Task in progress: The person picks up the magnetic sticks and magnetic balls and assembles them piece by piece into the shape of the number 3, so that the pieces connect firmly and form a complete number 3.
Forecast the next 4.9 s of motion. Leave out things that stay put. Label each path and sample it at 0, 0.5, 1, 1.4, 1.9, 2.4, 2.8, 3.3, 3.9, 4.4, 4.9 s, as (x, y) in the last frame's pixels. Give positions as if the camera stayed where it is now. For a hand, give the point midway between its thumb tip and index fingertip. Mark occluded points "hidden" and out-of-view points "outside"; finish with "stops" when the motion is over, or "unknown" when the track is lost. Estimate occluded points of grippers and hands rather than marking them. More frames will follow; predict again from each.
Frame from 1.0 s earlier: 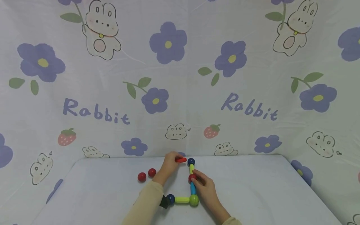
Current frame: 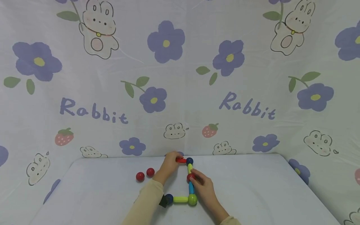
red magnetic ball: (140, 177) (140, 177) (140, 177) (140, 177) (140, 177) (140, 177) (140, 177) (140, 177) (138, 173) (141, 171) (148, 166)
left hand: (183, 156) (183, 156) (183, 156) (180, 157) (173, 160) (158, 161) (153, 165) (151, 168) (149, 166) (150, 164) (158, 161)

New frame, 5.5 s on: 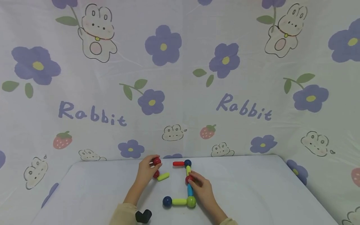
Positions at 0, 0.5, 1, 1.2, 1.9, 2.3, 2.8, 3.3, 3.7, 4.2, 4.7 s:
red magnetic ball: (156, 161) (163, 161) (166, 162) (166, 162) (168, 163) stops
left hand: (165, 156) (171, 156) (174, 157) (174, 158) (176, 158) (176, 159) (175, 159) (174, 158) (173, 162) (171, 168) (171, 170)

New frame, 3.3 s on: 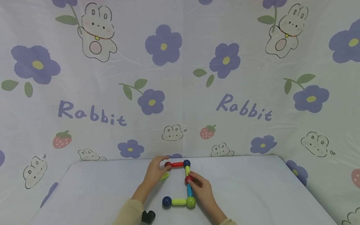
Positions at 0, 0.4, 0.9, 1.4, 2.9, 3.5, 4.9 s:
yellow-green magnetic stick: (164, 177) (164, 177) (164, 177) (163, 178) (168, 182) (169, 182) (174, 180)
left hand: (174, 158) (172, 162) (171, 168) (171, 170) (173, 175) (174, 175) (178, 174)

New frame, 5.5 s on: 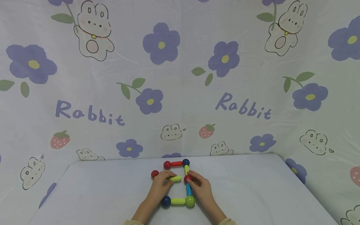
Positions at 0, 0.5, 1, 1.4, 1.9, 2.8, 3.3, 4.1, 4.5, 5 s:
red magnetic ball: (155, 174) (155, 174) (155, 174) (155, 174) (155, 174) (155, 174) (155, 174) (157, 176) (160, 177) (163, 178)
left hand: (178, 172) (181, 173) (181, 173) (181, 173) (181, 172) (170, 164) (164, 165) (165, 169) (168, 170) (172, 171)

